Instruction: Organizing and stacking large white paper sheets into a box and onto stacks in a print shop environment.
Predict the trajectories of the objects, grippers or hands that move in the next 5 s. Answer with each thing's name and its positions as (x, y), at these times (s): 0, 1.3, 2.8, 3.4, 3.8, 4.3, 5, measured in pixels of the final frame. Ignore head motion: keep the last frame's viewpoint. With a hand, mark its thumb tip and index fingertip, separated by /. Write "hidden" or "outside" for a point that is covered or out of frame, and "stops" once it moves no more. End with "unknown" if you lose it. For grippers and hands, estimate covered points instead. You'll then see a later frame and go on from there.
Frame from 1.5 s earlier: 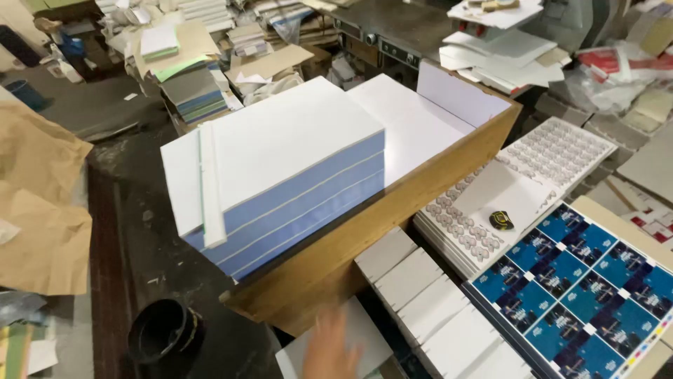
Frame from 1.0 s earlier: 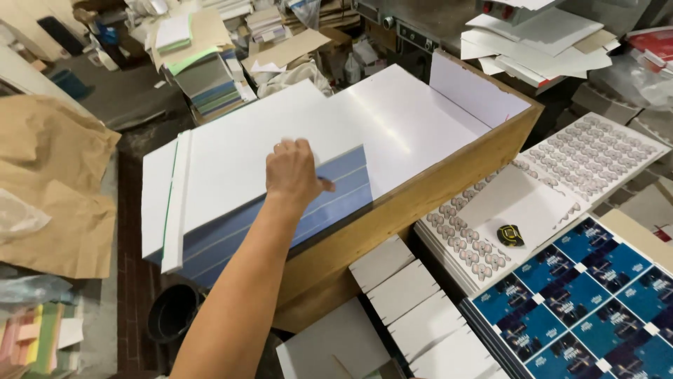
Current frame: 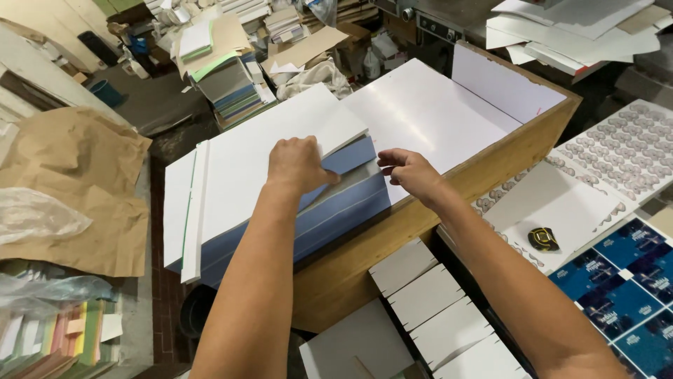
blue-edged ream of white paper: (265, 174) (266, 172) (263, 173) (274, 166) (269, 172) (362, 171) (336, 204)
bundle of white and green paper strips: (196, 211) (196, 211) (196, 211) (196, 211) (179, 210) (171, 229) (109, 314)
left hand: (338, 183)/(310, 162) (343, 181)/(322, 161) (335, 186)/(309, 163) (231, 196)/(206, 182) (191, 222)/(190, 215) (182, 226)/(180, 221) (214, 225)/(239, 235)
right hand: (394, 172)/(378, 154) (378, 101)/(359, 128) (351, 90)/(343, 108) (351, 127)/(352, 131) (347, 128)/(348, 135) (456, 124)/(458, 136) (463, 101)/(446, 128)

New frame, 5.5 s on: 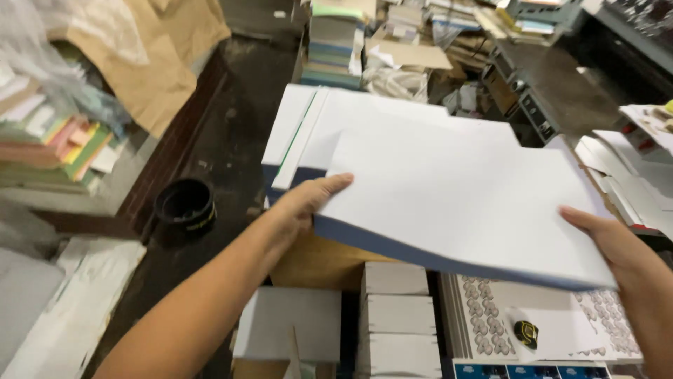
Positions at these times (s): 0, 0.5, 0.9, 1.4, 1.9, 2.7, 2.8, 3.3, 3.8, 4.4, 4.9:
blue-edged ream of white paper: (457, 202) (399, 366) outside (313, 346) (320, 334) (327, 328) (328, 327) (325, 327) stops
left hand: (352, 177)/(354, 195) (262, 345)/(274, 335) outside (262, 356)/(264, 354) (266, 342)/(268, 343) (259, 345)/(255, 342) (267, 354)/(262, 338) (270, 363)/(273, 352) (268, 364)/(269, 355) (254, 370)/(254, 358) (261, 369)/(259, 362)
right hand: (563, 217)/(559, 231) outside outside (358, 356)/(370, 360) (369, 336)/(380, 337) (375, 336)/(375, 338) (376, 335)/(378, 335) (368, 332)/(381, 336) (370, 331)/(380, 336) outside/(378, 365) (371, 378)/(378, 374)

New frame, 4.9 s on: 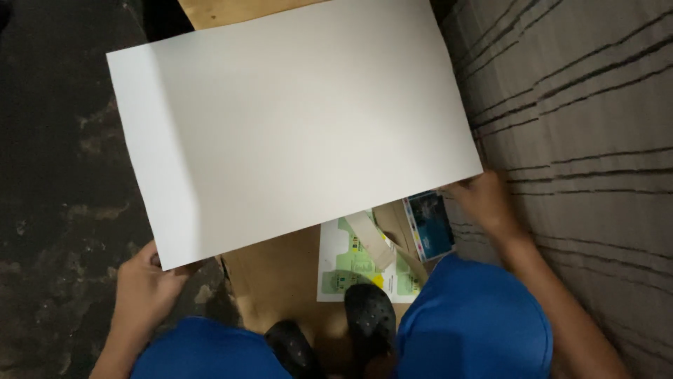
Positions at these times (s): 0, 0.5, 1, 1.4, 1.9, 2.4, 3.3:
blue-edged ream of white paper: (294, 128) (301, 108) (304, 132) (296, 132) (295, 137) (293, 130) (293, 130)
beige cardboard strip: (371, 240) (371, 240) (371, 240) (371, 240) (371, 240) (371, 240) (423, 177)
left hand: (193, 259)/(186, 246) (178, 249)/(175, 214) (192, 204)/(197, 209) (181, 211)/(185, 205) (191, 203)/(198, 207) (314, 229)/(262, 187) (285, 202)/(263, 177)
right hand: (441, 180)/(451, 166) (478, 153)/(479, 131) (450, 102)/(461, 117) (450, 107)/(463, 115) (463, 115)/(448, 122) (401, 214)/(390, 214) (443, 233)/(436, 233)

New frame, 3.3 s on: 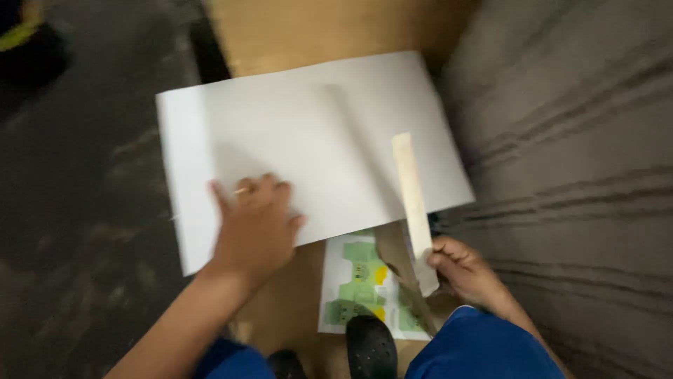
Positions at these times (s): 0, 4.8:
beige cardboard strip: (414, 213) (270, 169)

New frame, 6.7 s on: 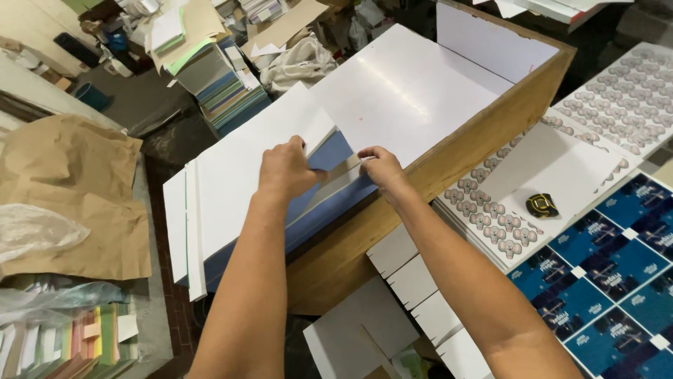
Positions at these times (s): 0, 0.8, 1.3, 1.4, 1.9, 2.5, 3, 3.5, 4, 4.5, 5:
blue-edged ream of white paper: (250, 177) (249, 178) (238, 174) (236, 174) (263, 161) (277, 183) (332, 165) (315, 181) (303, 181) (305, 186) (376, 370)
bundle of white and green paper strips: (195, 230) (195, 230) (195, 230) (195, 230) (195, 230) (161, 208) (158, 230) stops
left hand: (327, 177)/(301, 150) (316, 175)/(291, 154) (309, 182)/(285, 151) (320, 195)/(281, 155) (199, 203)/(182, 205) (158, 235)/(149, 224) (177, 232)/(163, 227) (181, 205)/(215, 215) (163, 203)/(206, 207) (212, 213)/(231, 218) outside
right hand: (361, 168)/(357, 155) (348, 140)/(340, 148) (306, 85)/(314, 131) (302, 97)/(315, 133) (323, 122)/(330, 126) (335, 147)/(351, 142) (409, 101)/(423, 103) (391, 94)/(394, 126) (380, 134)/(394, 150) (368, 143)/(382, 155) (533, 305)/(531, 280)

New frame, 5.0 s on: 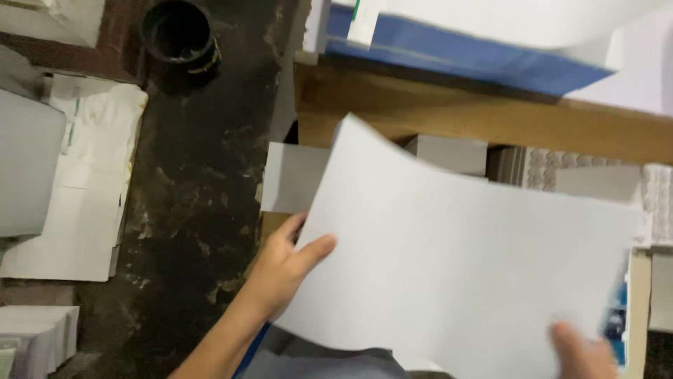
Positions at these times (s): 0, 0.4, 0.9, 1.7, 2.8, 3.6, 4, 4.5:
blue-edged ream of white paper: (452, 274) (325, 324) (345, 214) (338, 204) (333, 206) (333, 207) (331, 218) (325, 212)
left hand: (336, 239)/(322, 212) (268, 298)/(261, 300) (287, 206)/(284, 205) (283, 204)/(272, 200) (283, 218)/(277, 216) (253, 236)/(275, 232) (281, 259)/(273, 247) (261, 251)/(254, 252)
right hand: (558, 325)/(569, 309) (389, 338)/(394, 340) (395, 231)/(405, 238) (385, 215)/(390, 216) (380, 224)/(379, 221) (384, 248)/(374, 238) (388, 256)/(391, 252) (374, 255)/(378, 256)

